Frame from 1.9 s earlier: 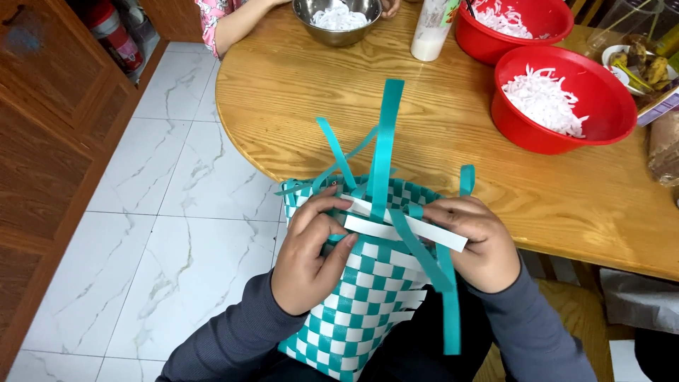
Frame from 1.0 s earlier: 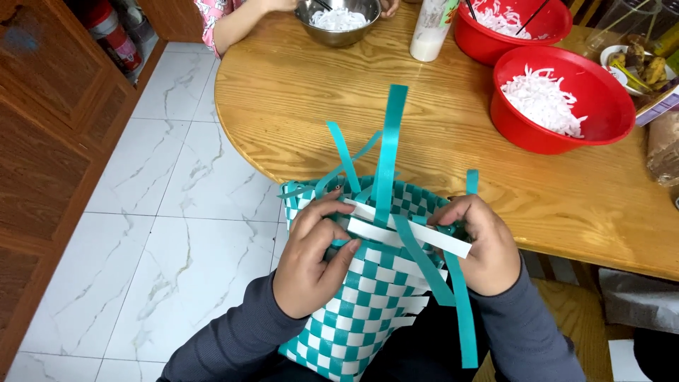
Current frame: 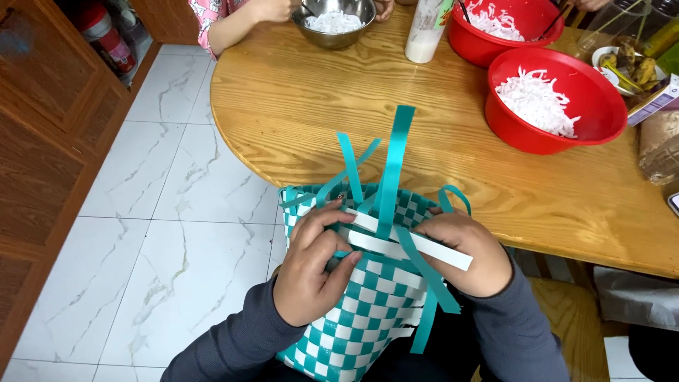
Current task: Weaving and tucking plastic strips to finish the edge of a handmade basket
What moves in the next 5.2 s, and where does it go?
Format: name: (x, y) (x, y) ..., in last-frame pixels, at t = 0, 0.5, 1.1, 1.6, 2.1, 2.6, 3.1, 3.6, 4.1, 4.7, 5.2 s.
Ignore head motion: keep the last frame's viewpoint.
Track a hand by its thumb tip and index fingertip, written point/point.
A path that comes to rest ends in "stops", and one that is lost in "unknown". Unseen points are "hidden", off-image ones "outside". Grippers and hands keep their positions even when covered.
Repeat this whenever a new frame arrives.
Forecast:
teal and white woven plastic basket: (359, 286) (358, 285) (335, 280) (387, 262) (380, 271) (374, 271) (372, 268) (379, 265) (371, 266) stops
left hand: (358, 252)/(347, 258) (352, 246)/(343, 253) (285, 230)/(290, 232) (314, 220)/(321, 206) (324, 231)/(333, 227) (326, 223)/(330, 229) (328, 221)/(328, 230) (328, 221)/(331, 228) (327, 220)/(330, 228) (331, 222)/(328, 229) (332, 222)/(329, 229)
right hand: (415, 244)/(408, 248) (464, 224)/(443, 211) (417, 309)/(420, 271) (415, 295)/(458, 257) (450, 267)/(442, 261) (378, 228)/(357, 224) (370, 209)/(370, 199) (431, 135)/(426, 125) (364, 224)/(379, 224) (364, 236)/(380, 224) (378, 212)/(383, 222)

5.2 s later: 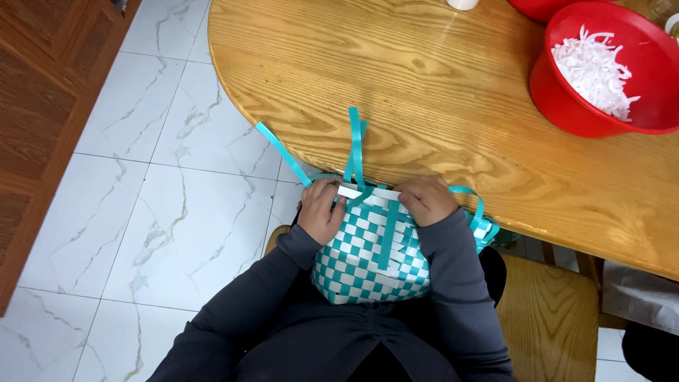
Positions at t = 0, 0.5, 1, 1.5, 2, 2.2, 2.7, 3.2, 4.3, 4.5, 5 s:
teal and white woven plastic basket: (380, 246) (380, 245) (387, 262) (386, 258) (385, 265) (382, 262) (437, 318) (477, 298) (413, 335) (407, 331) (404, 321)
left hand: (343, 195)/(339, 202) (341, 196)/(339, 202) (352, 204)/(345, 214) (345, 203)/(343, 206) (312, 206)/(307, 194) (320, 198)/(321, 196) (378, 343)/(418, 304) (347, 299)/(361, 248) (415, 319)/(425, 298) (421, 291)/(414, 273) (404, 279)/(396, 274)
right hand: (396, 190)/(399, 199) (378, 210)/(388, 195) (399, 233)/(399, 217) (373, 220)/(392, 209) (385, 236)/(400, 236) (363, 238)/(380, 220) (416, 345)/(409, 317) (584, 342)/(611, 330) (467, 281)/(464, 277) (454, 282)/(458, 273) (446, 296)/(449, 284)

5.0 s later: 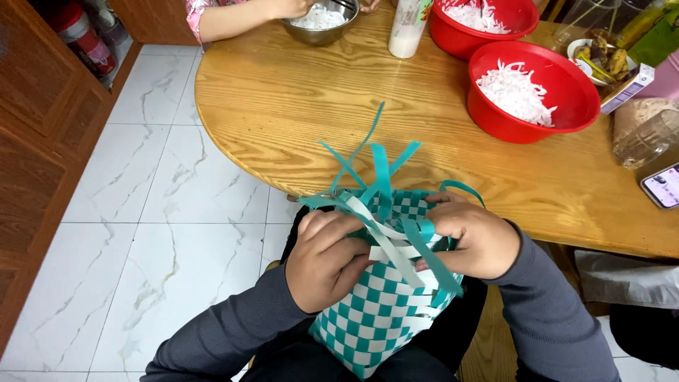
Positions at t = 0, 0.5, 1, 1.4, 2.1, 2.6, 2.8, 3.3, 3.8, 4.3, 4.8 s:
teal and white woven plastic basket: (380, 286) (378, 281) (377, 279) (377, 278) (380, 271) (373, 270) (373, 271) (367, 279) stops
left hand: (375, 253)/(369, 251) (377, 255)/(372, 252) (362, 241)/(369, 240) (367, 243)/(363, 244) (345, 242)/(350, 234) (342, 240)/(335, 245) (348, 237)/(332, 254) (345, 241)/(328, 258) (352, 238)/(345, 241) (330, 228)/(338, 228) (320, 235)/(327, 225)
right hand: (409, 261)/(410, 252) (409, 261)/(413, 251) (408, 259)/(416, 246) (419, 253)/(433, 235) (400, 259)/(414, 266) (413, 258)/(412, 259) (468, 231)/(467, 222) (388, 247)/(365, 218) (373, 239)/(369, 223) (372, 249)/(376, 229) (368, 250)/(375, 234)

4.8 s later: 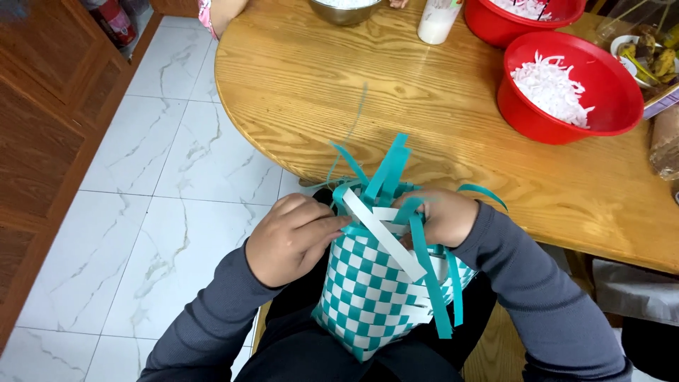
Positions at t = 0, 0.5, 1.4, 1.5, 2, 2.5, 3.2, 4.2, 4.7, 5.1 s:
teal and white woven plastic basket: (382, 273) (381, 275) (392, 277) (393, 276) (391, 273) (390, 276) (395, 279) (382, 272) (383, 273) (390, 270)
left hand: (339, 229)/(348, 220) (381, 236)/(379, 228) (373, 258)/(384, 260) (370, 265)/(377, 266) (312, 345)/(354, 294) (357, 248)/(385, 219) (376, 268)/(385, 273) (376, 225)/(374, 219) (379, 231)/(378, 222) (378, 230)/(378, 227)
right hand: (386, 247)/(394, 231) (387, 231)/(384, 229) (387, 246)/(382, 226) (388, 250)/(381, 230) (390, 245)/(384, 238) (386, 246)/(377, 234) (389, 250)/(379, 229) (394, 246)/(397, 238) (392, 247)/(406, 245) (391, 246)/(377, 222)

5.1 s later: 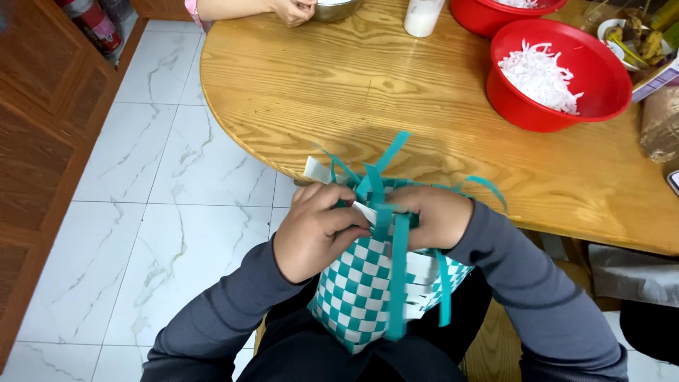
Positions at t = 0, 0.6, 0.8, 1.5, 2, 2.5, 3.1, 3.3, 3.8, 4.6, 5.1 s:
teal and white woven plastic basket: (380, 267) (372, 272) (369, 272) (370, 271) (368, 273) (378, 273) (395, 298) (376, 281) (386, 278) stops
left hand: (366, 228)/(366, 224) (345, 244)/(343, 246) (350, 230)/(354, 231) (341, 246)/(340, 263) (355, 219)/(350, 216) (380, 222)/(371, 214) (449, 258)/(465, 218) (408, 241)/(404, 217) (396, 246)/(394, 229) (402, 254)/(393, 246) (393, 238)/(389, 235)
right hand: (380, 243)/(366, 219) (376, 228)/(403, 240) (379, 231)/(395, 234) (375, 233)/(399, 234) (365, 238)/(391, 242) (406, 262)/(433, 261) (472, 254)/(470, 239) (444, 252)/(444, 242) (438, 257)/(439, 244) (440, 267)/(422, 240) (480, 310)/(474, 274)

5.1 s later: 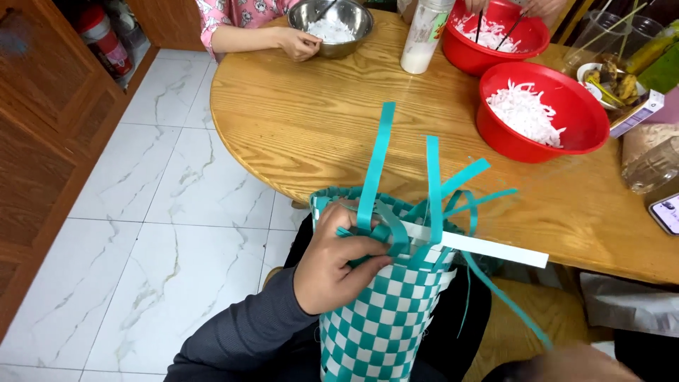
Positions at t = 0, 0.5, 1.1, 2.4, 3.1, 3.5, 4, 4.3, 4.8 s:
teal and white woven plastic basket: (382, 293) (370, 296) (369, 294) (368, 295) (368, 293) stops
left hand: (392, 257)/(389, 254) (376, 252)/(385, 252) (378, 268)/(379, 257) (378, 266)/(383, 238) (376, 292)/(359, 247) (392, 247)/(388, 229) (379, 244)/(378, 205) (376, 238)/(375, 185) (370, 258)/(351, 225)
right hand: (474, 328)/(468, 292) (392, 268)/(402, 249) (408, 265)/(401, 269) (396, 261)/(396, 260) (402, 261)/(407, 259) (403, 262)/(406, 260) (399, 261)/(408, 258) (405, 260)/(413, 256) (405, 257)/(410, 259)

